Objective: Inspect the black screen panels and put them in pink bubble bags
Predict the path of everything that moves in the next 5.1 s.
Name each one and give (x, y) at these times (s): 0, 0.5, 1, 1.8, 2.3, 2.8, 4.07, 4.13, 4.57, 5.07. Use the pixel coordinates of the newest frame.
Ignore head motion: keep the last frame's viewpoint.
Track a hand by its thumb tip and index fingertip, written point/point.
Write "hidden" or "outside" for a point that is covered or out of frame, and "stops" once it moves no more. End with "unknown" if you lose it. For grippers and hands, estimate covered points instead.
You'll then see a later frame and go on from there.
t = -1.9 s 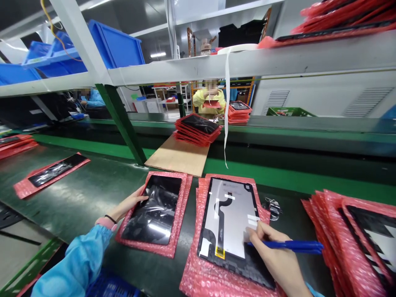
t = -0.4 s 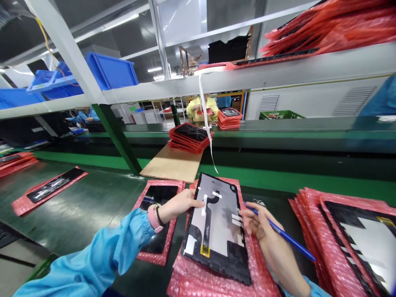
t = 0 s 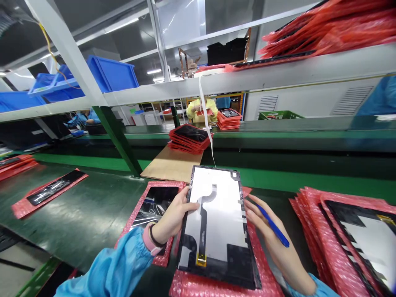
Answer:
blue pen: (270, 223) (289, 226) (283, 213) (320, 213) (297, 207) (314, 219) (296, 220) (303, 222) (305, 219) (283, 221)
black screen panel: (217, 223) (220, 226) (212, 224) (224, 162) (244, 184) (259, 175) (205, 181) (206, 180) (220, 197) (221, 201)
left hand: (203, 207)/(200, 189) (204, 208)/(201, 188) (193, 210)/(190, 187) (200, 193)/(201, 177) (235, 223)/(258, 222) (197, 166)/(198, 169) unknown
right hand: (251, 210)/(251, 195) (261, 204)/(255, 198) (255, 198)/(254, 196) (295, 193)/(268, 175) (277, 195)/(254, 179) (287, 202)/(261, 185) (254, 195)/(248, 201) (253, 196)/(249, 200) (259, 198)/(252, 192) (238, 197)/(236, 189)

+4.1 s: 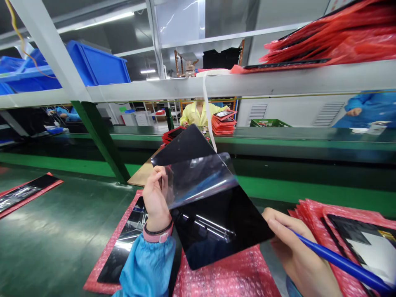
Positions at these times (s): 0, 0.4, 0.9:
blue pen: (337, 261) (336, 255) (311, 258)
black screen panel: (209, 196) (226, 218) (229, 224)
left hand: (164, 173)/(164, 178) (182, 179)/(183, 186) (184, 187)/(195, 193)
right hand: (268, 220)/(261, 222) (274, 222)/(263, 212) (250, 221)/(246, 209)

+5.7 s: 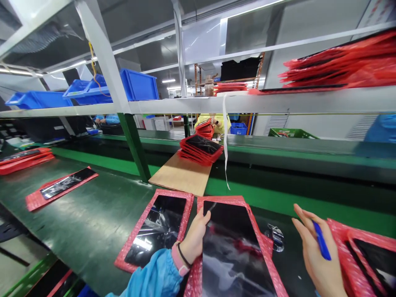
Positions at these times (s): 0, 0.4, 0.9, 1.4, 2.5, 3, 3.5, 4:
blue pen: (321, 239) (290, 236) (292, 237) (268, 274) (318, 272) (299, 292) (292, 287) (299, 275)
black screen panel: (232, 247) (238, 261) (237, 261) (225, 262) (160, 227) (174, 213) stops
pink bubble bag: (234, 247) (237, 259) (235, 260) (223, 260) (161, 230) (175, 216) stops
left hand: (212, 209)/(209, 202) (209, 210)/(202, 214) (207, 225)/(199, 227) (209, 223)/(203, 229) (159, 207)/(158, 199) (193, 219)/(194, 211) (209, 237)/(208, 223) (231, 238)/(229, 227)
right hand: (297, 221)/(302, 214) (274, 224)/(274, 220) (277, 225)/(280, 219) (247, 255)/(246, 235) (303, 242)/(278, 229) (250, 265)/(266, 286) (254, 263)/(272, 286) (265, 248)/(259, 265)

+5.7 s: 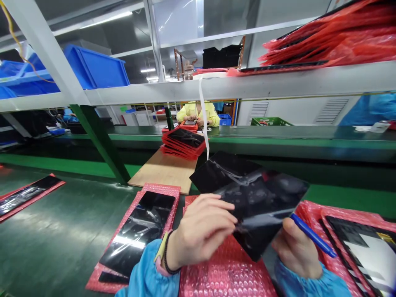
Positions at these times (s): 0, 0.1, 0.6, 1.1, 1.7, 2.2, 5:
blue pen: (309, 233) (326, 247) (319, 242) (283, 253) (313, 259) (339, 271) hidden
black screen panel: (251, 198) (259, 196) (245, 196) (215, 180) (216, 192) (209, 200) (244, 228)
left hand: (226, 226)/(240, 231) (208, 198)/(213, 200) (183, 176)/(184, 173) (162, 175)/(165, 170) (165, 174)/(166, 171) (165, 173)/(166, 173) (219, 257)/(215, 191)
right hand: (282, 214)/(254, 197) (293, 218)/(260, 196) (291, 220)/(273, 212) (238, 244)/(236, 191) (254, 221)/(245, 198) (264, 221)/(248, 235) unknown

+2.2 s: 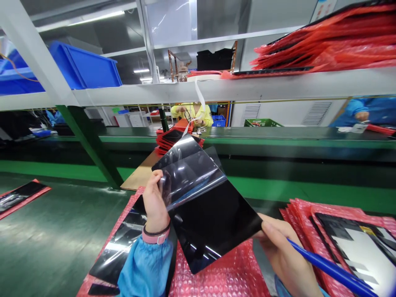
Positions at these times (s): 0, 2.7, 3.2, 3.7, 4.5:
blue pen: (328, 266) hidden hidden hidden (285, 221)
black screen panel: (204, 202) (234, 232) (235, 236) (234, 239) (211, 263)
left hand: (159, 175)/(161, 175) (215, 261)/(211, 193) (190, 188)/(198, 172) (193, 186)/(199, 172) (193, 209)/(190, 195)

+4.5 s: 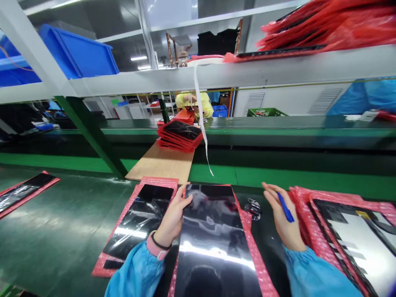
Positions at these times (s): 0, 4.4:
black screen panel: (213, 243) (136, 229)
left hand: (195, 196)/(192, 183) (83, 142)/(110, 131)
right hand: (265, 192)/(267, 188) (212, 191)/(205, 183)

